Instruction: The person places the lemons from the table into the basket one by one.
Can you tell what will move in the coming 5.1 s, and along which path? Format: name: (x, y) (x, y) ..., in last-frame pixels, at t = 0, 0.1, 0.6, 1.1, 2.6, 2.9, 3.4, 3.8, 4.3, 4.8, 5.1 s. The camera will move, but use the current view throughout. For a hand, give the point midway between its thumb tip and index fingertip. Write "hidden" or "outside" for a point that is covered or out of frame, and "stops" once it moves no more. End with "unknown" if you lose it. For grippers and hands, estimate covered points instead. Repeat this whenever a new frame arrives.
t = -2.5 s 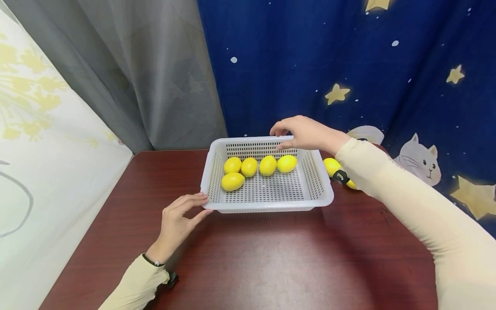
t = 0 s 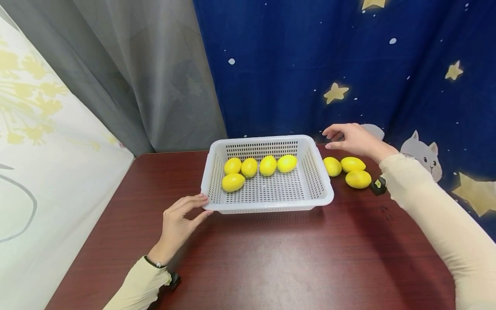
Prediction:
yellow lemon: (332, 166) (332, 166) (332, 166) (332, 166) (331, 166) (331, 166) (331, 166) (331, 166) (331, 162) (332, 156) (333, 153)
right hand: (321, 141) (322, 142) (324, 149) (325, 154) (322, 164) (321, 165) (321, 165) (321, 165) (322, 162) (324, 154) (325, 152)

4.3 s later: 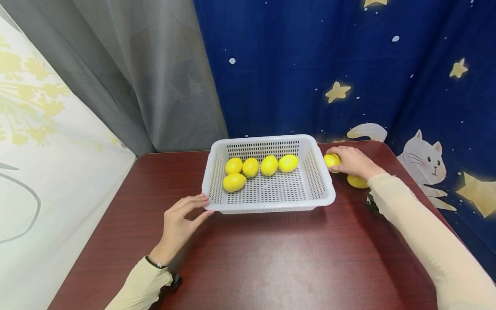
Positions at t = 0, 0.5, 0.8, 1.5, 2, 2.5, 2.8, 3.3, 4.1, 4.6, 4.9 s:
yellow lemon: (332, 162) (334, 155) (335, 153) (338, 145) (333, 141) (323, 139) (314, 139) (297, 140) (277, 140) (266, 141) (263, 144)
right hand: (324, 161) (326, 154) (326, 152) (328, 145) (324, 141) (314, 140) (305, 142) (288, 143) (268, 143) (257, 144) (254, 146)

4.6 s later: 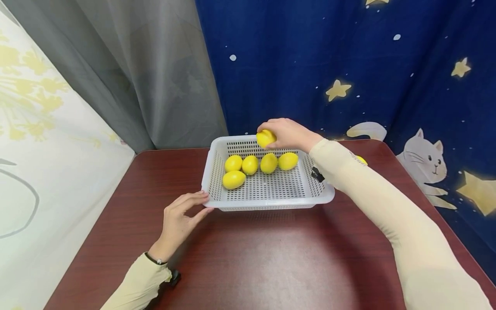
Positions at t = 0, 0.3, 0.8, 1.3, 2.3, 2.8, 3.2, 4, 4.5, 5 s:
yellow lemon: (267, 139) (263, 141) (260, 147) (259, 152) (258, 155) stops
right hand: (257, 142) (254, 144) (250, 149) (250, 154) (250, 156) (250, 159) stops

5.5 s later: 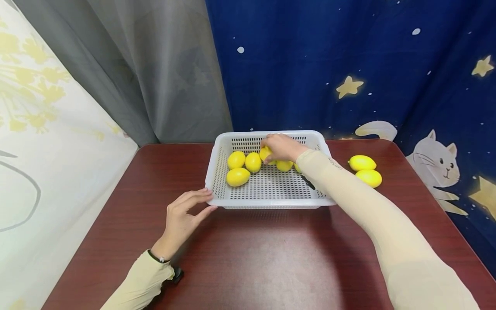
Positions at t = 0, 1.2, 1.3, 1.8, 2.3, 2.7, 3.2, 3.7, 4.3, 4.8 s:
yellow lemon: (267, 155) (268, 163) stops
right hand: (258, 157) (257, 165) (257, 165) (258, 162) (261, 156) (266, 152) (272, 148) (290, 142) (312, 142) (327, 140)

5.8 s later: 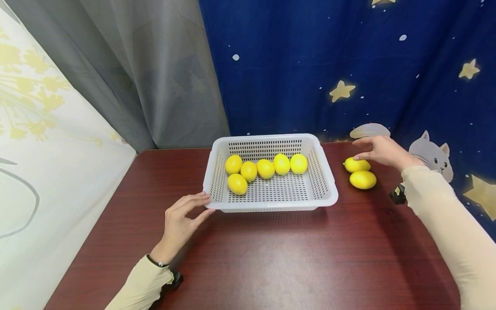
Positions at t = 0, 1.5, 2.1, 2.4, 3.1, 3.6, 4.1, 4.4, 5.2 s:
yellow lemon: (357, 164) (356, 163) (357, 162) (357, 160) (358, 157) (359, 153) (357, 148) (355, 146) (342, 141)
right hand: (350, 151) (353, 161) (353, 158) (354, 157) (355, 153) (355, 149) (354, 144) (351, 142) (338, 137)

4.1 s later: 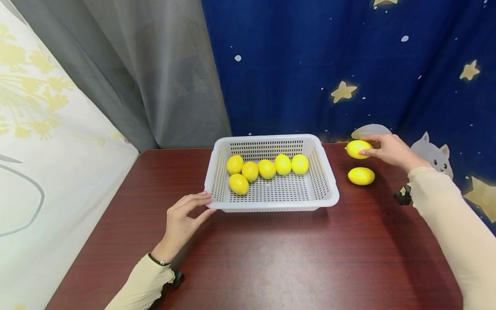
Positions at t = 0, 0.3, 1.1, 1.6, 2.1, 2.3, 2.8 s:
yellow lemon: (359, 149) (357, 146) (343, 141) (329, 140) (312, 138) (303, 139) (281, 144)
right hand: (356, 145) (353, 143) (340, 137) (325, 137) (307, 135) (298, 136) (276, 142)

